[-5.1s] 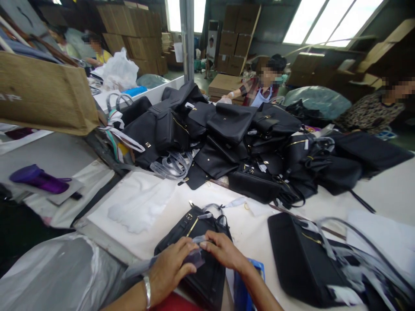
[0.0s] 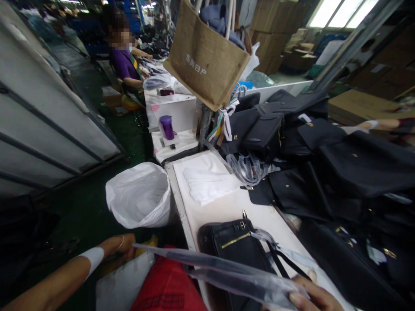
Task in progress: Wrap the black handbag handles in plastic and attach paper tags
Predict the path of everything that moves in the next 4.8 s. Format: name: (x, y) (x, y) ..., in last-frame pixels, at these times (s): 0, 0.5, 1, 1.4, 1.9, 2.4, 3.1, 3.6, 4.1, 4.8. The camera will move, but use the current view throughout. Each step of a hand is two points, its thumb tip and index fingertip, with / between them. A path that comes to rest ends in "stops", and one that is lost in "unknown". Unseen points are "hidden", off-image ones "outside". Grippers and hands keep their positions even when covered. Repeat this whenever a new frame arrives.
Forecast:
black handbag with gold zipper and buckles: (235, 259) (235, 259) (235, 259) (239, 265) (235, 267) (237, 265) (245, 265) (244, 266) (241, 266) (240, 263)
long clear plastic sleeve: hidden (231, 272) (231, 270) (242, 273) (238, 266) (241, 252) (254, 245) (254, 254) (254, 249) (260, 248)

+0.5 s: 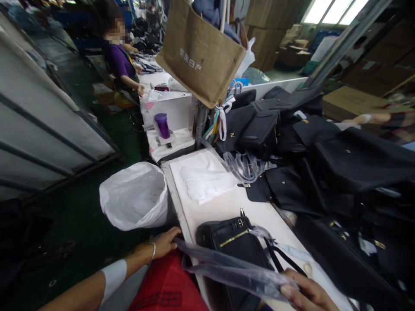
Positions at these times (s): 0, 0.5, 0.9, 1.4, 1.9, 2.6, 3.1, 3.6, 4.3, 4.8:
black handbag with gold zipper and buckles: (232, 257) (232, 257) (238, 263) (234, 264) (235, 263) (244, 262) (242, 264) (239, 263) (238, 261) (238, 258)
long clear plastic sleeve: (230, 270) (230, 269) (241, 272) (236, 265) (239, 251) (252, 243) (252, 252) (252, 247) (258, 246) (260, 242)

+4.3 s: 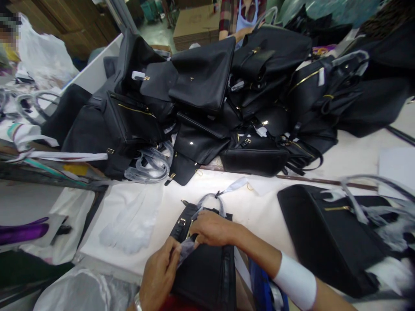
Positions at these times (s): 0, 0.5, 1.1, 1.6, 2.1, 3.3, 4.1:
black handbag with gold zipper and buckles: (202, 257) (202, 253) (202, 252) (203, 251) (203, 252) (203, 251) (202, 247)
long clear plastic sleeve: (185, 251) (188, 241) (188, 235) (191, 231) (189, 231) (195, 226) (194, 222)
left hand: (180, 247)/(180, 255) (182, 237)/(183, 245) (181, 233)/(182, 238) (185, 232)/(186, 235) (193, 233)/(190, 230) (196, 219)/(197, 225) (196, 219)/(196, 224)
right hand: (197, 245)/(195, 240) (195, 234)/(193, 233) (202, 227)/(197, 223) (202, 228)/(197, 222) (202, 228)/(197, 221) (200, 217)/(200, 216) (214, 206)/(208, 202)

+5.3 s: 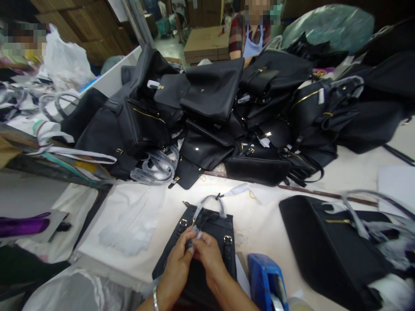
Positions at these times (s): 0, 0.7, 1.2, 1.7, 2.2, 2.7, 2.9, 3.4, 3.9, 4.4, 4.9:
long clear plastic sleeve: (194, 238) (168, 269) (169, 297) (179, 282) (180, 278) (191, 254) (189, 265) (188, 262) (185, 263) (186, 261) (187, 253)
left hand: (193, 247)/(196, 232) outside/(141, 289) unknown
right hand: (191, 239)/(189, 236) (193, 245)/(193, 238) (195, 247)/(193, 237) (199, 251)/(197, 242) (194, 252)/(189, 246) (205, 234)/(200, 240) (203, 233)/(203, 242) (207, 234)/(206, 243) (205, 237)/(202, 240) (200, 237)/(199, 235) (201, 233)/(199, 232)

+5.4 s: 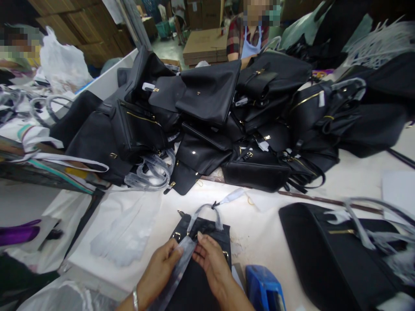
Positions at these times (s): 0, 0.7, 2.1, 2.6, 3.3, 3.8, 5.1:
black handbag with gold zipper and buckles: (197, 263) (197, 265) (196, 269) (195, 271) (193, 271) (193, 273) (190, 273)
long clear plastic sleeve: (180, 263) (183, 257) (196, 231) (201, 227) (201, 227) (200, 224) (197, 223)
left hand: (185, 246)/(180, 258) (186, 245)/(183, 257) (192, 228)/(193, 234) (195, 225)/(195, 229) stops
right hand: (202, 234)/(199, 241) (199, 235)/(200, 243) (211, 229)/(209, 233) (217, 228)/(208, 221) (211, 215)/(202, 215) (207, 215)/(198, 217) (200, 218)/(201, 219)

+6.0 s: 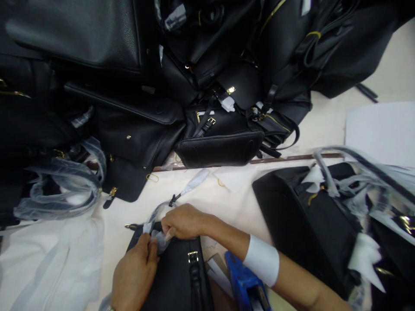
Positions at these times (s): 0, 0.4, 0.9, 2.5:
long clear plastic sleeve: (159, 241) (162, 238) (162, 244) (142, 273)
left hand: (154, 242)/(153, 249) (159, 236)/(159, 245) (159, 238)/(158, 246) (143, 248)/(149, 249)
right hand: (167, 238)/(169, 235) (168, 235)/(169, 232) (167, 238)/(169, 234) (148, 237)/(152, 234)

